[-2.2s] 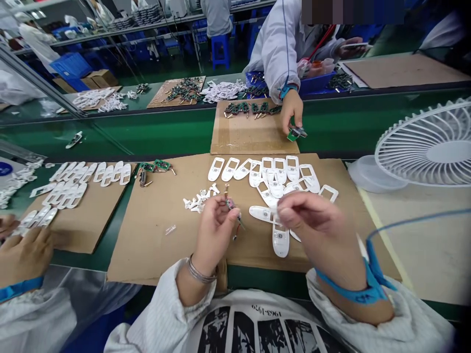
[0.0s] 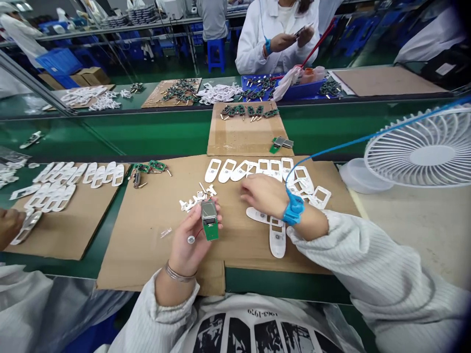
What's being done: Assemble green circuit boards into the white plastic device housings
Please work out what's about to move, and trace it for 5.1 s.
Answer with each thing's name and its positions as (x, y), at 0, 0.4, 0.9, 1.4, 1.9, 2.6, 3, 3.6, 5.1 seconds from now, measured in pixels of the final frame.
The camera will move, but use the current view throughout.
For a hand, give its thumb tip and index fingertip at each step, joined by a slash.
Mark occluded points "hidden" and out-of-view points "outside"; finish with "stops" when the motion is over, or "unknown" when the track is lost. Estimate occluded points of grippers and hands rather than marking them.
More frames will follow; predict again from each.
green circuit board with display: (210, 221) (198, 224) (204, 217) (230, 228) (236, 232) (243, 231) (242, 231) (239, 228) (240, 235)
small white plastic probe tip: hidden hidden (234, 198) (253, 216) (257, 220) (256, 228) (256, 226) (257, 223) (254, 228)
clear protective film: hidden hidden hidden (185, 294) (193, 295) (201, 295) (203, 297) (201, 299) (200, 294)
left hand: (204, 204)/(215, 200) (191, 209)/(203, 204) (209, 221)/(210, 207) (232, 233)/(237, 214) (237, 236)/(243, 218) (238, 236)/(247, 223) (239, 237)/(246, 225) (239, 237)/(246, 229) (248, 241)/(247, 226)
right hand: (244, 194)/(242, 194) (213, 189)/(210, 189) (232, 200)/(230, 191) (254, 217)/(250, 212) (259, 223)/(257, 218) (255, 227)/(252, 223) (258, 227)/(254, 225) (257, 226)/(252, 221) (251, 236)/(247, 226)

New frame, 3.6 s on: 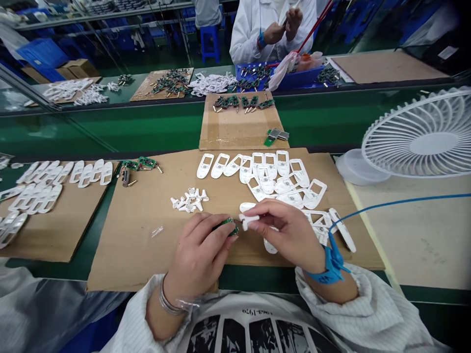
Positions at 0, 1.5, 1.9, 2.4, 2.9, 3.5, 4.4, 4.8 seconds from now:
green circuit board with display: (230, 227) (231, 234) (227, 233) (227, 237) (225, 244) (261, 222) (243, 239) (236, 243)
white plastic device housing: (205, 166) (205, 166) (205, 166) (205, 166) (205, 166) (206, 165) (226, 230) (230, 242)
small white plastic probe tip: (249, 221) (246, 226) (247, 226) (247, 232) (243, 239) (290, 222) (269, 232) (257, 236)
clear protective film: (188, 303) (186, 299) (182, 295) (181, 301) (177, 305) hidden hidden hidden
left hand: (230, 236)/(236, 228) (239, 240)/(238, 225) (235, 240)/(236, 224) (233, 243)/(234, 226) (232, 250)/(233, 224) (208, 163)/(203, 159) (232, 233)/(245, 230) (243, 234)/(252, 244)
right hand: (248, 224)/(243, 219) (242, 234)/(239, 223) (244, 232)/(241, 222) (241, 240)/(233, 225) (238, 243)/(231, 232) (281, 227)/(274, 214) (266, 237)/(253, 224) (257, 242)/(243, 229)

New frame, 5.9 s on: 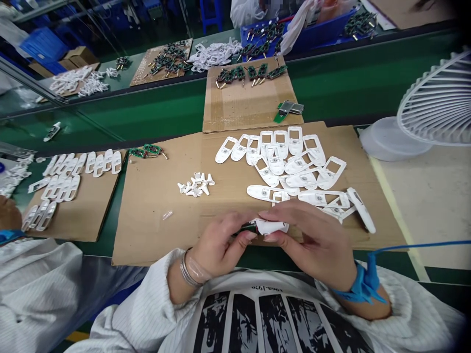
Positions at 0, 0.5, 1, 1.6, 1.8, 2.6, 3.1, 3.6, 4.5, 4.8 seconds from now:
green circuit board with display: (248, 227) hidden hidden (243, 202) (246, 206) (242, 203) (239, 201) (236, 208) hidden hidden
white plastic device housing: (258, 225) (251, 239) (249, 226) (242, 197) (240, 202) (250, 225) (238, 195) (233, 203) (174, 221) (167, 219)
small white plastic probe tip: (274, 227) (259, 246) (251, 230) (225, 189) (230, 201) (254, 236) (220, 187) (219, 186) (165, 194) (157, 193)
left hand: (252, 235)/(264, 219) (253, 255)/(256, 234) (246, 233)/(250, 222) (226, 194)/(229, 196) (231, 207)/(233, 199) (261, 235)/(258, 220) (227, 188)/(226, 190) (229, 196)/(228, 188) (170, 221)/(174, 208) (163, 220)/(168, 206)
right hand: (267, 228)/(262, 217) (253, 247)/(255, 229) (251, 229)/(256, 224) (243, 211)/(251, 211) (245, 212)/(249, 206) (256, 231)/(258, 219) (242, 211)/(246, 202) (237, 216)/(239, 213) (184, 193)/(174, 188) (186, 180)/(176, 171)

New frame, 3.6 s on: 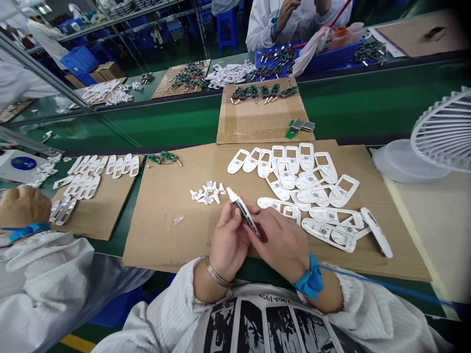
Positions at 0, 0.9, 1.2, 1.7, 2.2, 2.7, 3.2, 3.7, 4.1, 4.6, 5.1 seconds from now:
green circuit board with display: (248, 219) hidden hidden (204, 186) (204, 190) hidden hidden hidden hidden hidden hidden
white plastic device housing: (245, 213) (184, 228) (177, 225) (205, 183) (206, 184) (214, 201) (219, 208) (224, 217) (227, 214) (188, 116) (191, 116)
small white plastic probe tip: (233, 195) (183, 199) (176, 198) (208, 174) (210, 172) (205, 176) (212, 180) (220, 187) (224, 185) (191, 109) (193, 113)
left hand: (243, 206)/(240, 198) (185, 225)/(191, 213) (179, 225)/(185, 211) (195, 191)/(202, 177) (204, 189)/(208, 177) (211, 188)/(222, 179) (221, 193)/(229, 196) (228, 208)/(232, 209) (231, 212)/(235, 214) (189, 113)/(190, 114) (195, 119)/(189, 117)
right hand: (249, 226)/(251, 224) (202, 200)/(192, 194) (204, 188)/(196, 179) (206, 228)/(200, 224) (214, 212)/(210, 216) (214, 197)/(216, 199) (219, 193)/(228, 178) (216, 207)/(220, 181) (217, 218)/(219, 186) (321, 199)/(316, 198) (332, 200)/(324, 201)

